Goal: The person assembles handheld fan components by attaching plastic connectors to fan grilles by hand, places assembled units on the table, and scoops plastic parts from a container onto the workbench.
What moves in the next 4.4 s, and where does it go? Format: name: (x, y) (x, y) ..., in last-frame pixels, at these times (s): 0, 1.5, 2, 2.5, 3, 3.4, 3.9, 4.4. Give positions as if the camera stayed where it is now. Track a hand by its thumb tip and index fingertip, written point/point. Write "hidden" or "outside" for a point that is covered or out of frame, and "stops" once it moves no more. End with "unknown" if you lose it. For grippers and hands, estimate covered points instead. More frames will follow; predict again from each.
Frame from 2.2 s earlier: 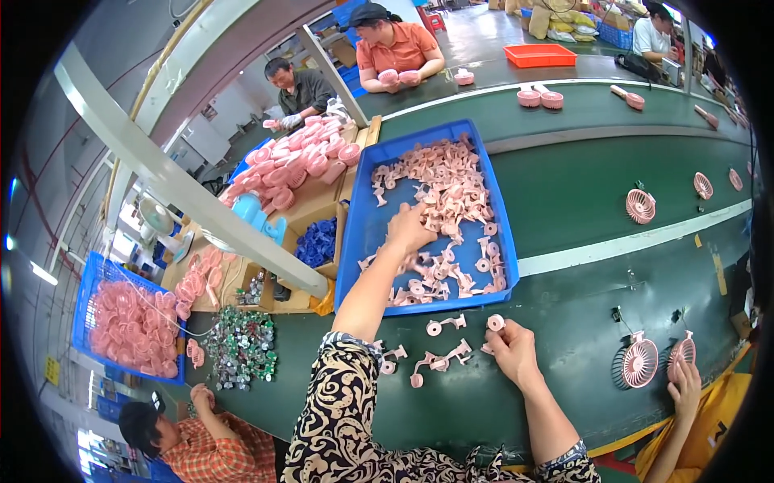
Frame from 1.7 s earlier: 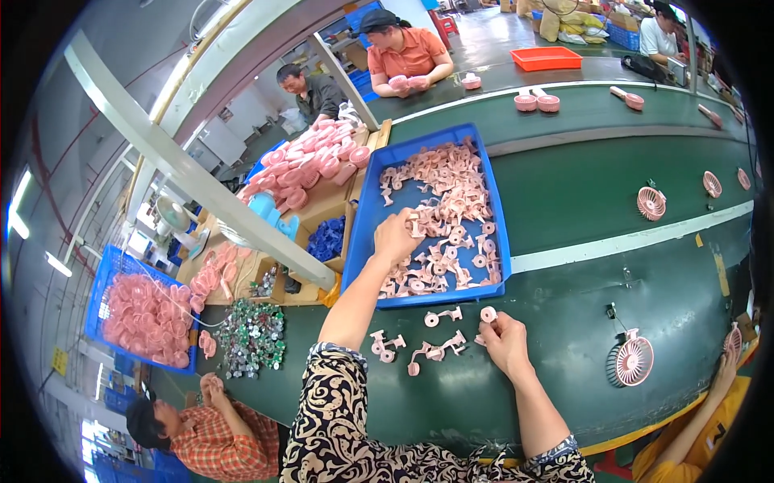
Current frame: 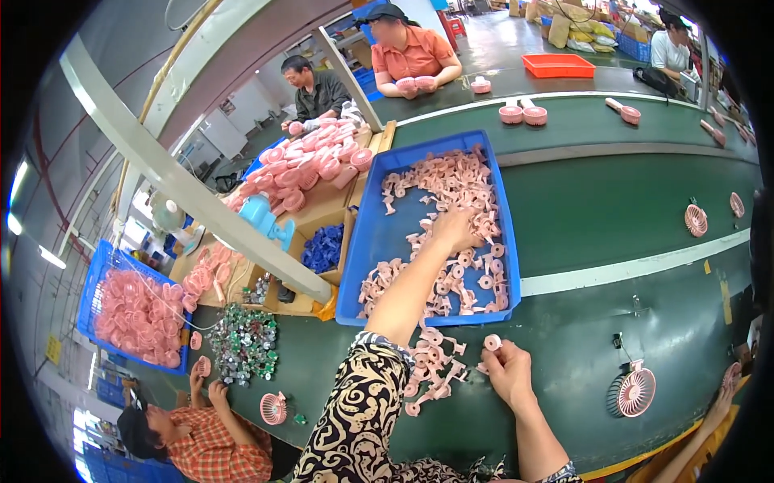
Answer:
pink plastic connector: (491, 347) (501, 341) (504, 342) (509, 341) (511, 342) (506, 340) (505, 339) (499, 339)
handful of pink plastic connectors: (472, 229) (413, 359) hidden hidden hidden hidden hidden hidden
left hand: (478, 249)/(473, 211) (395, 377)/(374, 347) (367, 432)/(348, 415) (370, 433)/(349, 416) (370, 433)/(349, 417) (367, 431)/(348, 416) stops
right hand: (485, 352)/(489, 357) (493, 348)/(491, 346) (496, 347)/(495, 344) (500, 347)/(498, 344) (501, 347)/(500, 343) (498, 345)/(497, 341) stops

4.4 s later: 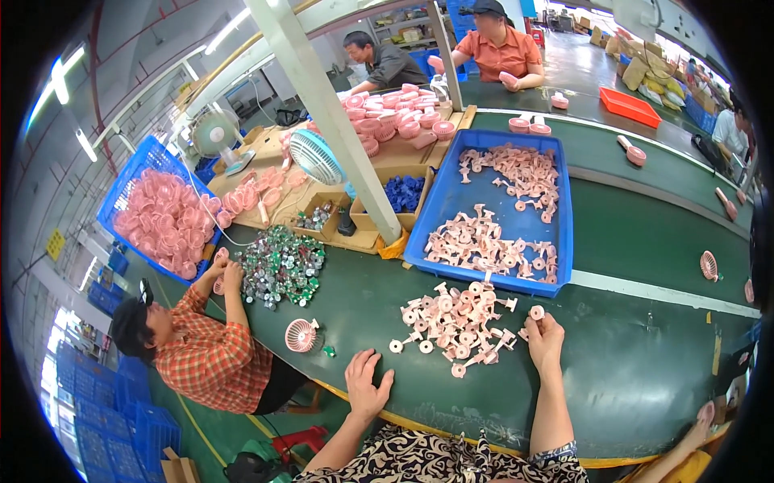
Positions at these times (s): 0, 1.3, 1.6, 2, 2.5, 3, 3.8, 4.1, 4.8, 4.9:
pink plastic connector: (535, 316) (541, 320) (541, 320) (541, 320) (541, 321) (543, 321) (541, 323) (549, 318) (555, 384) (556, 386)
right hand: (530, 320)/(529, 321) (534, 322)/(535, 324) (534, 323)/(535, 324) (534, 323)/(534, 321) (534, 324)/(534, 325) (534, 324)/(534, 324) (534, 325)/(533, 321) (539, 320)/(538, 317) (546, 383)/(559, 369) (551, 384)/(564, 369)

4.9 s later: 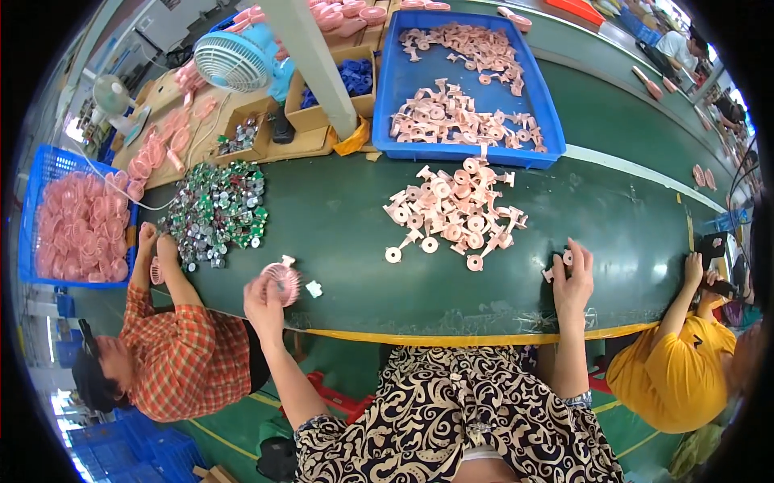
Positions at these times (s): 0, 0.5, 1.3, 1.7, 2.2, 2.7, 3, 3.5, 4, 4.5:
pink plastic connector: (565, 260) (553, 262) (561, 271) (452, 309) hidden hidden hidden hidden hidden hidden
pink fan grille with wired circuit board: (279, 285) (433, 294) (443, 308) (449, 307) (445, 310) (446, 309) (447, 308) (449, 304) (552, 274) (633, 247)
left hand: (271, 283)/(265, 277) (437, 343)/(434, 308) (411, 311)/(404, 305) (408, 308)/(404, 308) (405, 308)/(403, 310) (427, 305)/(400, 286) (432, 303)/(405, 278) (425, 299)/(409, 283) (395, 284)/(389, 272) (402, 276)/(400, 270)
right hand: (559, 259)/(568, 242) (562, 262)/(566, 254) (561, 277)/(569, 262) (457, 311)/(465, 296) (443, 320)/(448, 309) (450, 317)/(450, 311) (446, 312)/(453, 311) (437, 328)/(444, 303) (537, 293)/(552, 273) (502, 241)/(514, 231)

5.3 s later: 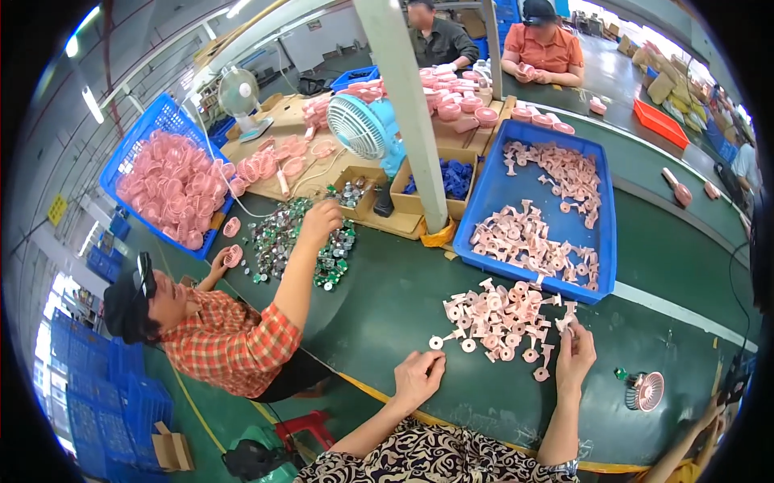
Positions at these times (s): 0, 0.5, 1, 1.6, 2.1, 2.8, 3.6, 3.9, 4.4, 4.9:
pink plastic connector: (570, 320) (570, 319) (575, 332) (568, 338) stops

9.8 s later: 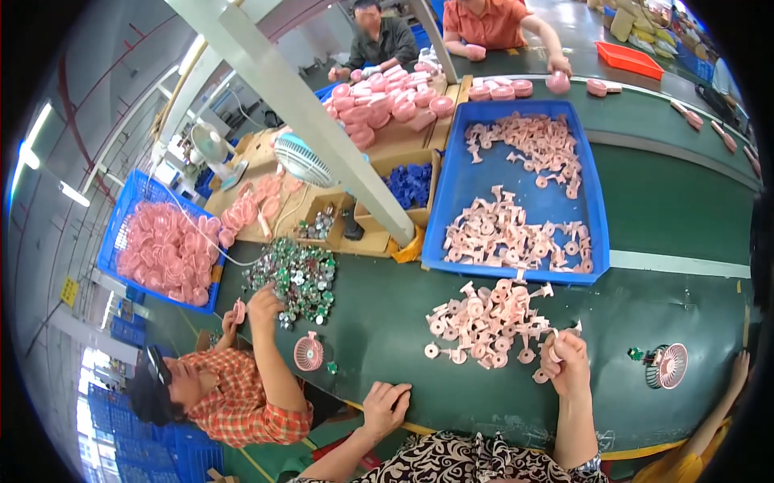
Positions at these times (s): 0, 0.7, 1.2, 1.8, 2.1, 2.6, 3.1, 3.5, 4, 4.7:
pink plastic connector: (554, 349) (551, 352) (551, 351) (551, 353) (551, 354) (549, 351) (539, 355) (532, 350) (529, 355) (505, 363)
right hand: (557, 341)/(548, 348) (555, 341)/(546, 347) (556, 343)/(545, 348) (556, 343)/(545, 350) (555, 344)/(544, 350) (553, 342)/(543, 349) (543, 347)/(535, 356) (536, 350)/(527, 357) (531, 356)/(523, 362) (502, 375)/(496, 373)

